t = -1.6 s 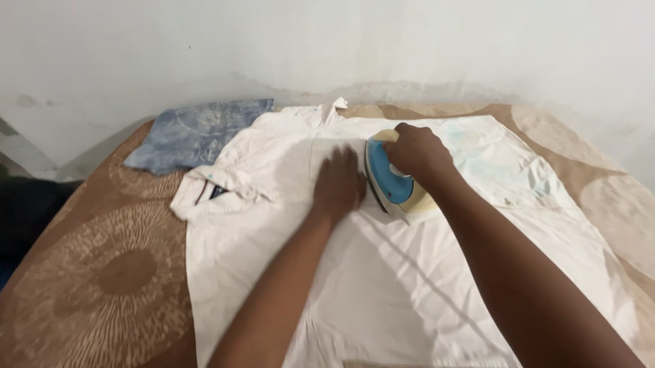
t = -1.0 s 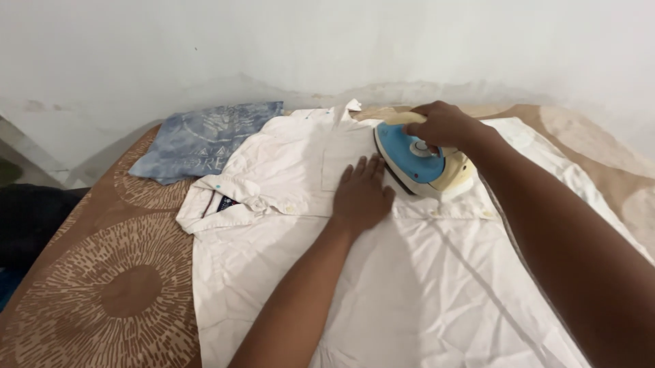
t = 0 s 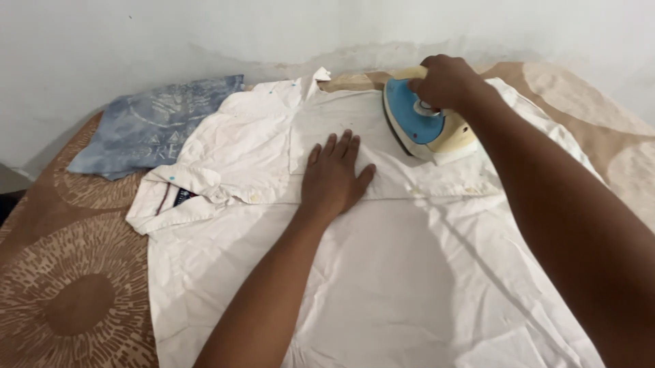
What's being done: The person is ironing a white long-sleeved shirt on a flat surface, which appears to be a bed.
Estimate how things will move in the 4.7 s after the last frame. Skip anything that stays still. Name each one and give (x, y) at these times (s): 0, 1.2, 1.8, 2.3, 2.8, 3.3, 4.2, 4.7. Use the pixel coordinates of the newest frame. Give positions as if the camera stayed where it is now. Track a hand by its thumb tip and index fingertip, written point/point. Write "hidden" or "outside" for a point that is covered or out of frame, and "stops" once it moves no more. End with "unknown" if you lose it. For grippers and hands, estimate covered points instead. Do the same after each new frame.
blue and cream clothes iron: (428, 120) (494, 146) (478, 114) (497, 130) (546, 183) (518, 115) (575, 158) (538, 125)
left hand: (372, 168)/(354, 136) (382, 155)/(367, 148) (413, 177)/(405, 145) (414, 179)/(409, 149) (419, 182)/(408, 150) (424, 187)/(408, 149) (430, 190)/(416, 152) (421, 180)/(412, 148)
right hand: (410, 86)/(424, 72) (481, 113)/(497, 92) (462, 81)/(479, 67) (478, 99)/(496, 85) (534, 142)/(551, 130) (511, 81)/(532, 85) (567, 124)/(581, 113) (530, 92)/(545, 78)

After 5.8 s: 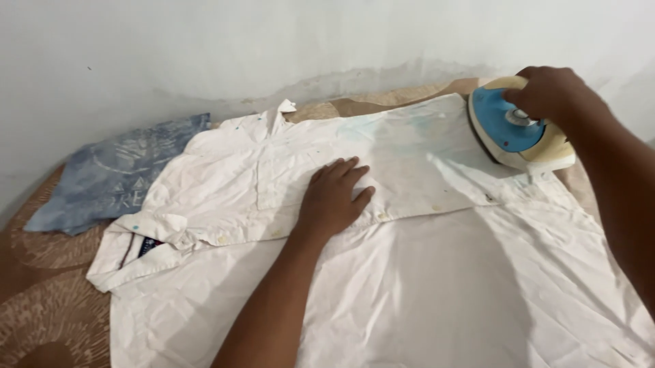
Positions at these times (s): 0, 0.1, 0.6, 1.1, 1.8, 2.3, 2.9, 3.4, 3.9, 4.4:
blue and cream clothes iron: (518, 128) (510, 120) (538, 162) (576, 216) (529, 153) (555, 211) (594, 224) (550, 152) (558, 153) (494, 132)
left hand: (371, 191)/(364, 168) (368, 189)/(362, 168) (363, 187)/(356, 175) (359, 203)/(343, 178) (383, 226)/(373, 194) (383, 221)/(373, 193) (485, 228)/(490, 195) (495, 229)/(497, 196) (498, 227)/(486, 181) (485, 222)/(463, 185)
right hand: (502, 96)/(517, 81) (496, 90)/(510, 76) (518, 126)/(538, 114) (565, 174)/(575, 162) (519, 118)/(529, 110) (544, 172)/(552, 161) (588, 178)/(604, 168) (538, 118)/(558, 102) (537, 121)/(556, 103) (481, 101)/(493, 89)

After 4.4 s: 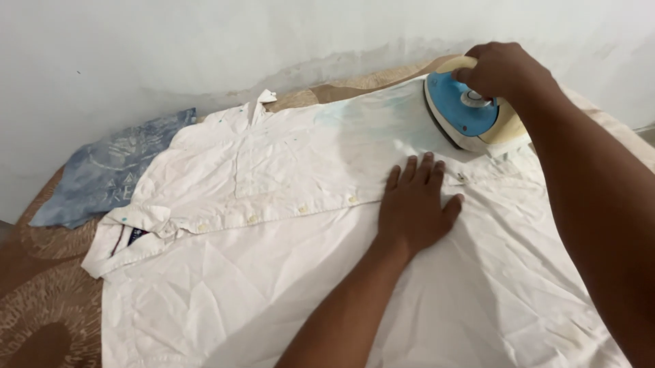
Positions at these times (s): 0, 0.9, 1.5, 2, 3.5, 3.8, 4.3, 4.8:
blue and cream clothes iron: (471, 107) (564, 223) (524, 159) (498, 113) (470, 114) (498, 141) (564, 249) (509, 149)
left hand: (456, 198)/(436, 163) (461, 199)/(447, 169) (472, 218)/(465, 179) (466, 217)/(459, 178) (436, 225)/(424, 186) (436, 226)/(427, 188) (439, 227)/(430, 189) (435, 228)/(424, 189)
right hand: (454, 77)/(468, 63) (540, 180)/(551, 156) (514, 124)/(540, 106) (483, 80)/(503, 56) (455, 85)/(459, 67) (479, 114)/(484, 95) (543, 206)/(551, 171) (498, 116)/(506, 94)

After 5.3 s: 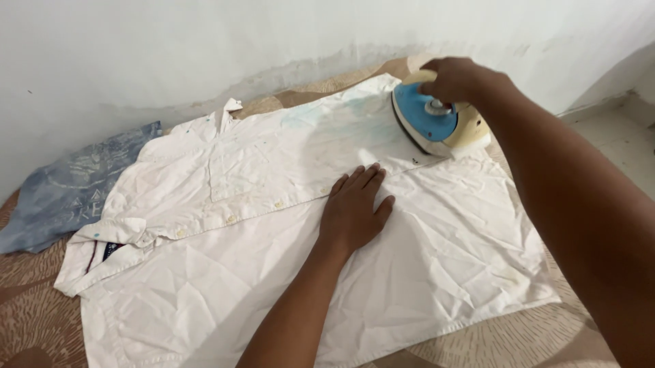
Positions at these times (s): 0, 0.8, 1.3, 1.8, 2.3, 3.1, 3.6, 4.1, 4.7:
blue and cream clothes iron: (436, 116) (286, 316) (457, 259) (503, 247) (299, 312) (502, 254) (499, 234) (521, 233) (541, 214)
left hand: (389, 199)/(381, 170) (228, 236)/(234, 218) (267, 242)/(263, 218) (267, 236)/(261, 215) (241, 234)/(243, 224) (251, 240)/(249, 224) stops
right hand: (421, 91)/(427, 70) (263, 281)/(260, 234) (441, 227)/(443, 186) (477, 206)/(482, 168) (275, 275)/(278, 231) (487, 211)/(486, 176) (490, 197)/(492, 162) (511, 189)/(523, 155) (527, 174)/(536, 145)

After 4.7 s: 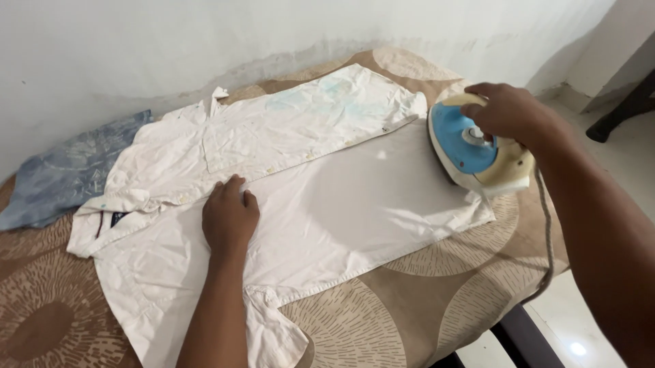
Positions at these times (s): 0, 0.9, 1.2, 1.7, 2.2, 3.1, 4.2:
blue and cream clothes iron: (476, 145) (474, 134) (478, 133) (479, 126) (477, 129) (289, 154) (409, 111)
left hand: (246, 192)/(240, 178) (248, 192)/(244, 179) (348, 156)/(349, 146) (411, 120)/(412, 122) (393, 144)/(394, 134) (241, 169)/(227, 152) (238, 172)/(223, 154)
right hand: (462, 113)/(469, 93) (464, 100)/(471, 80) (472, 100)/(478, 80) (471, 96)/(476, 76) (472, 97)/(480, 77) (269, 123)/(269, 101) (397, 83)/(397, 65)

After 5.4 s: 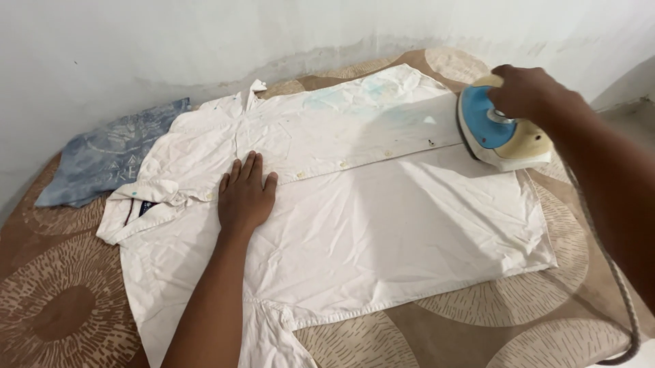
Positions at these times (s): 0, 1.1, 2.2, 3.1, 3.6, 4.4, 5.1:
blue and cream clothes iron: (499, 126) (303, 131) (439, 96) (303, 129) (406, 95) (402, 96) (289, 131)
left hand: (273, 176)/(257, 154) (266, 174)/(248, 153) (258, 130)/(249, 114) (271, 135)/(266, 112) (271, 138)/(264, 119) (271, 145)/(255, 124) (251, 141)/(237, 126)
right hand: (491, 94)/(497, 72) (286, 98)/(288, 79) (429, 65)/(448, 55) (291, 96)/(300, 80) (401, 69)/(409, 55) (385, 72)/(394, 52) (266, 112)/(267, 96)

